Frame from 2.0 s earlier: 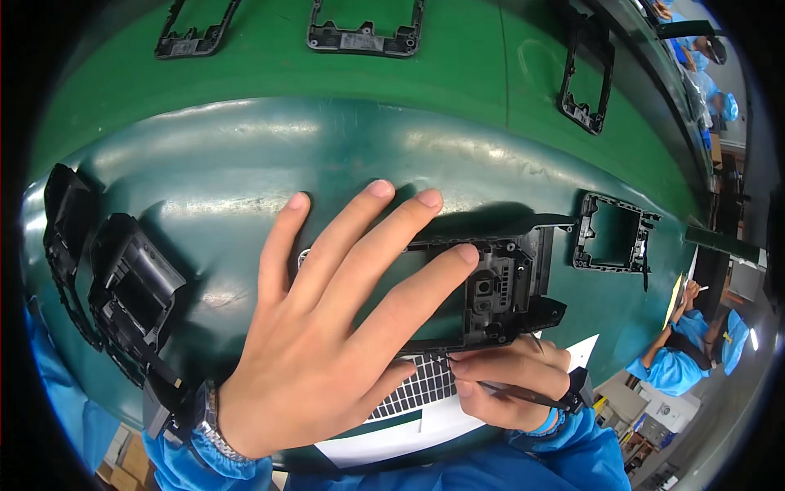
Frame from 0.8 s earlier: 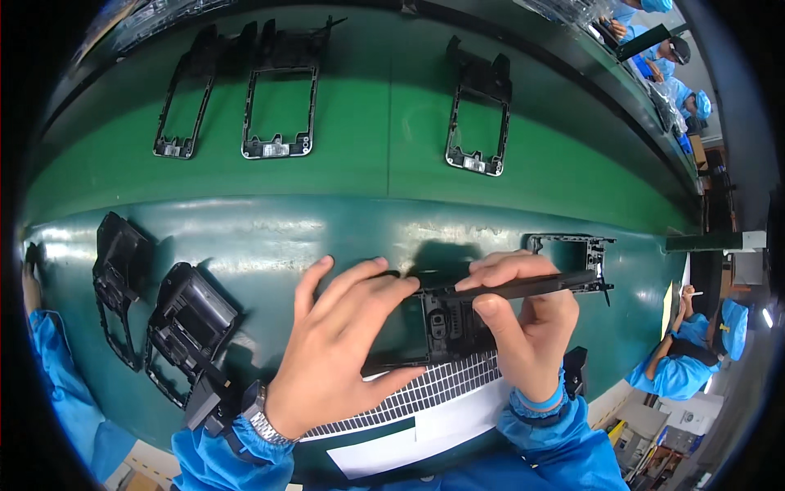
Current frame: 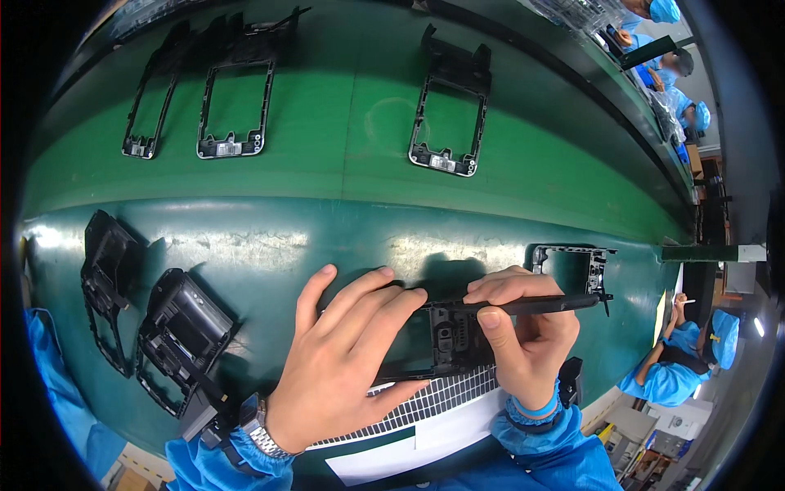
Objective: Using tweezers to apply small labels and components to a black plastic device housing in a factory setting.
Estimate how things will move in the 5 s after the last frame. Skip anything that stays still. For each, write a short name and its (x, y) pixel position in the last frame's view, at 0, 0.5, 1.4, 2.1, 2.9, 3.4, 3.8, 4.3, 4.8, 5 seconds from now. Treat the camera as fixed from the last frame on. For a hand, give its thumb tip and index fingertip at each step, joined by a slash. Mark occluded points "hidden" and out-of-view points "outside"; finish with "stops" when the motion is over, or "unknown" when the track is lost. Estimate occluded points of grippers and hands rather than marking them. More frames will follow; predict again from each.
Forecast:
black tweezers: (527, 304) (528, 304) (621, 328) (570, 376) (485, 399) (481, 399) (502, 394) (517, 285) (518, 292) (519, 293)
black plastic device housing: (427, 338) (420, 333) (143, 91) stops
black plastic device housing: (239, 90) (239, 90) (239, 90) (358, 105) (416, 325) (417, 325) (417, 323) (413, 334) stops
left hand: (425, 382)/(418, 298) (420, 380)/(428, 312) (274, 55)/(231, 20) (353, 253)/(303, 115) (400, 387)/(416, 316) (404, 386)/(415, 316) (396, 384)/(416, 309) (409, 383)/(411, 297) (415, 387)/(410, 297) (416, 385)/(408, 298)
right hand: (472, 312)/(492, 290) (483, 303)/(502, 287) (615, 322)/(615, 306) (526, 387)/(540, 362) (437, 400)/(444, 385) (440, 404)/(440, 394) (459, 412)/(474, 390) (467, 301)/(482, 280) stops

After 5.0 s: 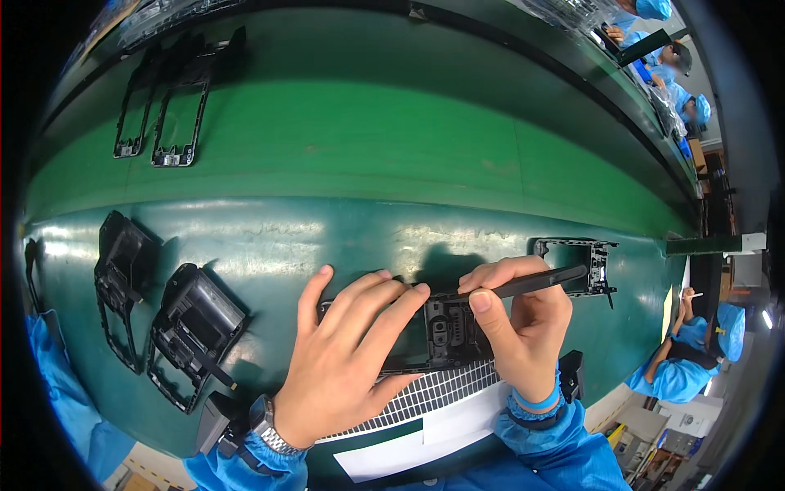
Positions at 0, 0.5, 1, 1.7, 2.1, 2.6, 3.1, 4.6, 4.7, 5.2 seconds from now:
black tweezers: (521, 285) (520, 286) (521, 290) (599, 307) (596, 305) (588, 307) (537, 359) (487, 391) stops
black plastic device housing: (421, 329) (423, 330) (422, 330) (425, 323) (377, 61) (152, 102) stops
black plastic device housing: (184, 104) (184, 104) (184, 104) (184, 104) (184, 104) (119, 97) (285, 46) (435, 319) stops
left hand: (425, 379)/(416, 293) (427, 378)/(417, 295) (422, 379)/(424, 309) (415, 372)/(429, 296) (388, 102)/(351, 35) (158, 122)/(120, 97) (211, 171)/(201, 34) (408, 382)/(422, 298) stops
right hand: (470, 293)/(485, 278) (472, 293)/(486, 278) (469, 295)/(484, 281) (583, 302)/(590, 293) (586, 294)/(585, 289) (574, 299)/(571, 293) (496, 369)/(511, 351) (449, 403)/(452, 384) stops

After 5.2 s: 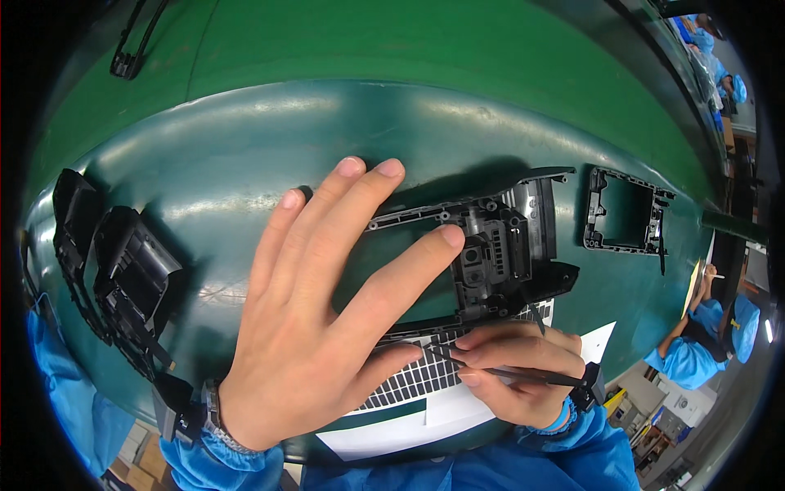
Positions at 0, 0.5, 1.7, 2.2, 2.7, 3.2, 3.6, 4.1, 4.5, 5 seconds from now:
black tweezers: (513, 372) (514, 382) (576, 283) (576, 292) (569, 296) (696, 320) (661, 333) (652, 365) (642, 370) (578, 328)
black plastic device housing: (451, 264) (451, 266) (438, 264) (448, 268) (444, 265) (439, 240) outside outside stops
black plastic device housing: (626, 212) (626, 212) (626, 212) (626, 212) (626, 212) (626, 212) (626, 212) (626, 212) (641, 197) (526, 224)
left hand: (409, 352)/(433, 239) (412, 357)/(435, 241) (415, 335)/(405, 213) (418, 340)/(408, 214) (423, 342)/(441, 236) (418, 331)/(446, 213) outside (615, 216)/(645, 141) (616, 225)/(662, 161) (482, 307)/(545, 182)
right hand: (457, 377)/(464, 358) (460, 382)/(465, 370) (490, 259)/(526, 238) (490, 260)/(526, 241) (484, 262)/(520, 242) (678, 306)/(686, 293) (644, 322)/(661, 304) (632, 362)/(647, 330) (616, 378)/(631, 339) (533, 335)/(542, 306)

